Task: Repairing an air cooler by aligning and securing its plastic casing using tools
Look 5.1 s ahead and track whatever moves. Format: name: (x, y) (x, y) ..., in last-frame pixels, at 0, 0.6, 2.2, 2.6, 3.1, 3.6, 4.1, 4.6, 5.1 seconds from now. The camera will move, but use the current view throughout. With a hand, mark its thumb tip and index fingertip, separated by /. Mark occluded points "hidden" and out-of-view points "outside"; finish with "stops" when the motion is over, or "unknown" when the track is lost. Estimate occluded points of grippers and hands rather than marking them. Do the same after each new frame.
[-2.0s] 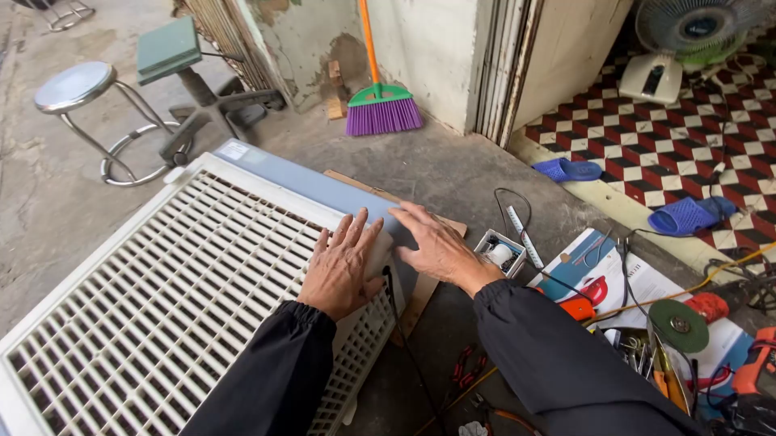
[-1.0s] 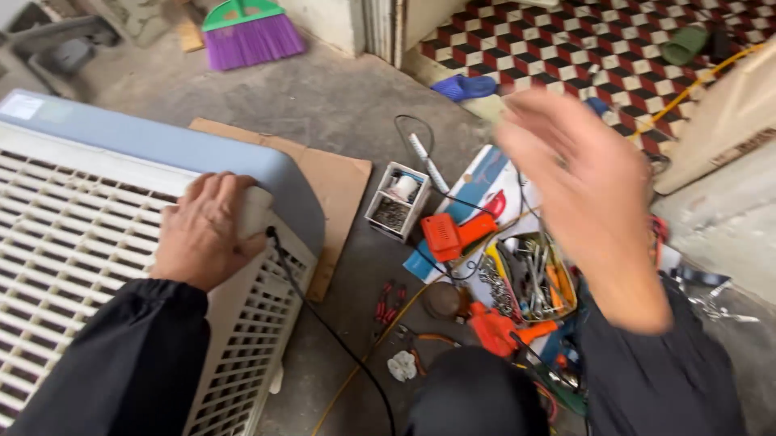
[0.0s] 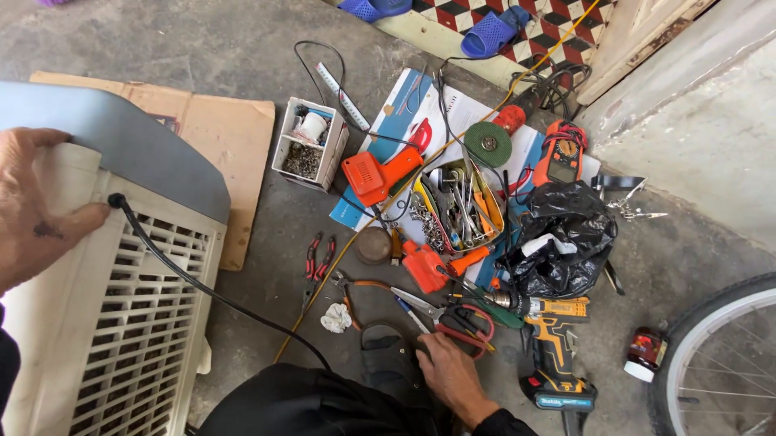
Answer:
orange-handled knife: (480, 202) (480, 202) hidden (447, 182) (189, 236) (181, 239) (123, 292) (112, 249) (167, 201)
left hand: (105, 207)/(56, 133) (103, 209)/(57, 135) (108, 214)/(47, 151) (104, 218)/(61, 149) (98, 224)/(60, 159) (96, 228)/(61, 163) (88, 228)/(61, 162) (95, 230)/(60, 162) (98, 228)/(61, 153)
right hand: (417, 354)/(418, 341) (471, 333)/(468, 331) (479, 201)/(499, 212) (424, 212)/(423, 199) (200, 262)/(207, 238) (191, 255)/(201, 237) (122, 273)/(117, 257) (112, 254)/(122, 229) (186, 205)/(176, 203)

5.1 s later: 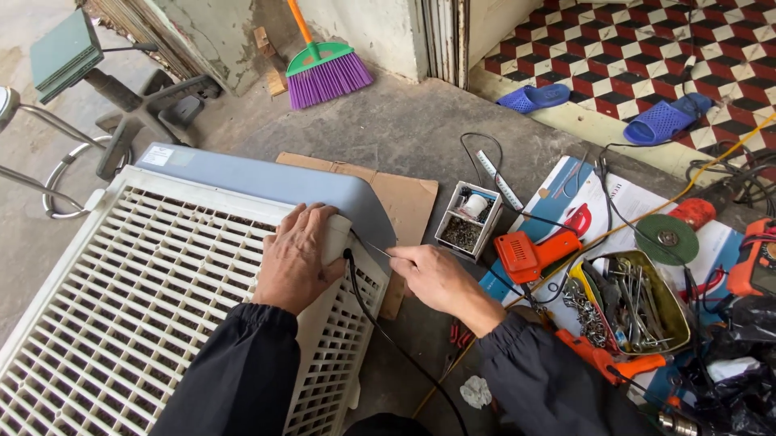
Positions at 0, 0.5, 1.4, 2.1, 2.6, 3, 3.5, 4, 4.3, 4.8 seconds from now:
orange-handled knife: (388, 254) (388, 224) (394, 220) (397, 219) (397, 224) (385, 228) (396, 246) (402, 246) (364, 226) (359, 227)
right hand: (396, 259)/(385, 256) (404, 216)/(410, 222) (407, 216)/(419, 229) (411, 215)/(422, 232) (410, 219)/(418, 241) (390, 229)/(415, 240) (369, 241)/(365, 234) (362, 232)/(384, 248) (364, 230)/(394, 246) (367, 228)/(379, 252)

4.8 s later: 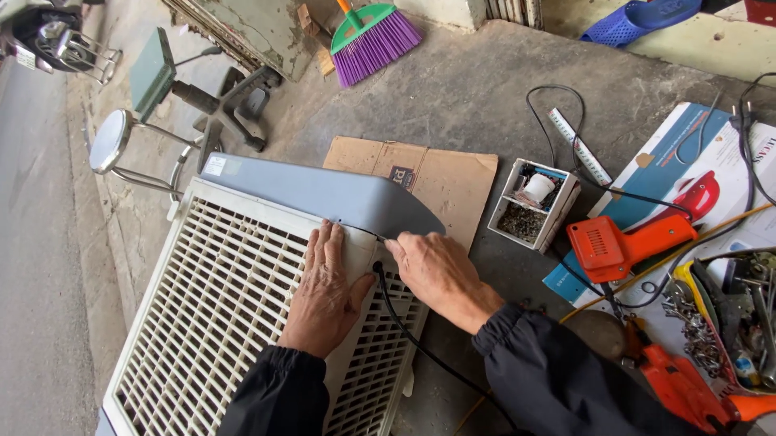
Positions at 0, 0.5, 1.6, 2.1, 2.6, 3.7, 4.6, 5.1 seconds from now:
orange-handled knife: (386, 240) (387, 239) (387, 234) (390, 236) (443, 255) (394, 242) (371, 182) (296, 253)
left hand: (378, 279)/(344, 228) (361, 297)/(341, 228) (366, 271)/(334, 222) (355, 269)/(334, 227) (355, 263)/(339, 229) (378, 280)/(336, 230) (363, 276)/(323, 235) (350, 259)/(323, 224)
right hand: (393, 241)/(409, 265) (397, 241)/(410, 264) (396, 244)/(405, 262) (395, 243)/(406, 266) (411, 244)/(418, 258) (408, 248)/(416, 269) (347, 197)/(348, 212) (318, 241)/(312, 221)

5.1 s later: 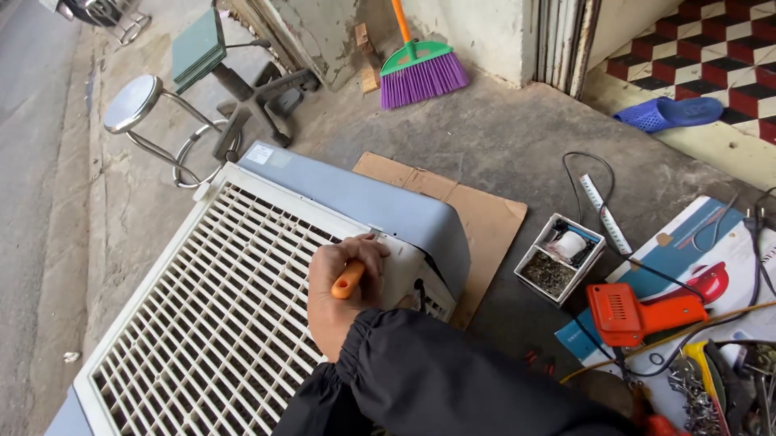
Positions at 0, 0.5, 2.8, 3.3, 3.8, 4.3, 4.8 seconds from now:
white and blue air cooler: (249, 309) (249, 309) hidden (285, 354) (260, 351) (253, 339) (247, 328)
orange-handled knife: (355, 264) (362, 256) (396, 282) stops
left hand: (401, 281)/(374, 239) (397, 319)/(379, 290) outside/(52, 420) outside (335, 388)/(311, 338) (391, 300)/(388, 276) (395, 302)/(391, 275)
right hand: (381, 257)/(378, 235) (286, 378)/(292, 344) unknown

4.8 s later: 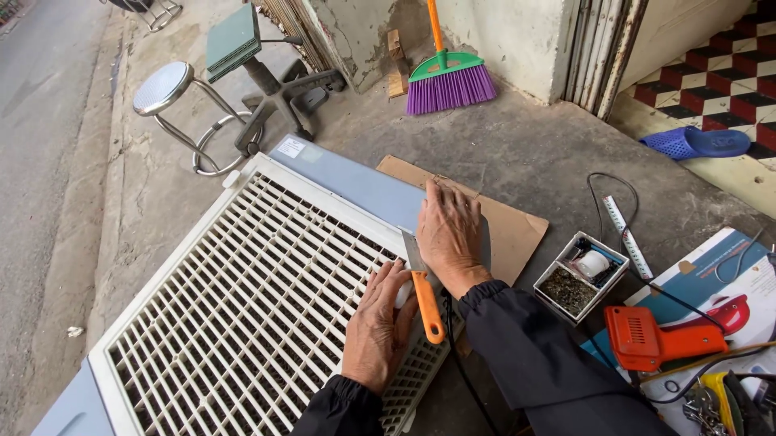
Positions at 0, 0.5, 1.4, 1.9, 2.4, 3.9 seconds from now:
white and blue air cooler: (261, 315) (277, 302) stops
orange-handled knife: (422, 283) (422, 283) (520, 330) (566, 426) stops
left hand: (418, 299)/(415, 272) (432, 290)/(401, 239) (417, 312)/(393, 243) (425, 318)/(399, 243) (417, 329)/(388, 261) (416, 327)/(388, 267)
right hand: (425, 205)/(428, 182) (434, 216)/(421, 197) (524, 363)/(514, 332) (496, 298)/(507, 275) (375, 191)/(387, 134) (479, 302)/(465, 289)

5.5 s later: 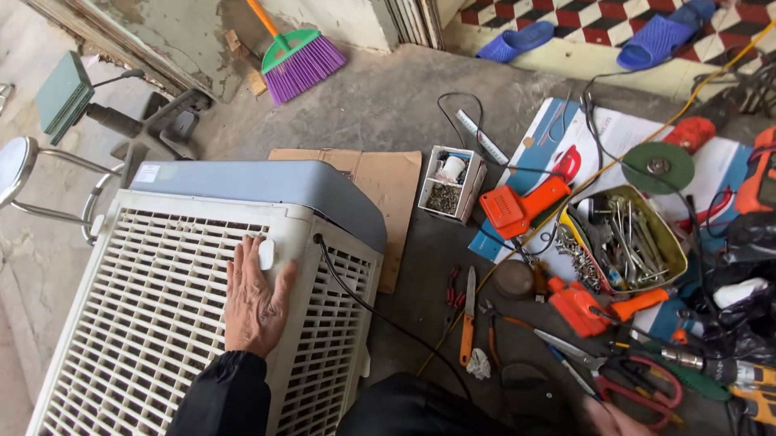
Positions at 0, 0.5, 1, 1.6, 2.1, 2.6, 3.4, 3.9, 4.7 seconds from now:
white and blue air cooler: (200, 315) (200, 315) (167, 306) (181, 324) (226, 352) (208, 375) (195, 399) (188, 387) (191, 363)
left hand: (291, 268)/(256, 239) (292, 270)/(259, 243) (303, 254)/(262, 211) (290, 279)/(250, 232) outside outside outside (287, 381)/(238, 356) (280, 387)/(235, 361)
right hand: (569, 377)/(557, 393) (209, 188)/(220, 151) (248, 202)/(251, 160) (455, 314)/(449, 288) (384, 283)/(384, 256) (463, 245)/(455, 219) (443, 336)/(425, 316) (400, 329)/(397, 314) (283, 269)/(326, 194)

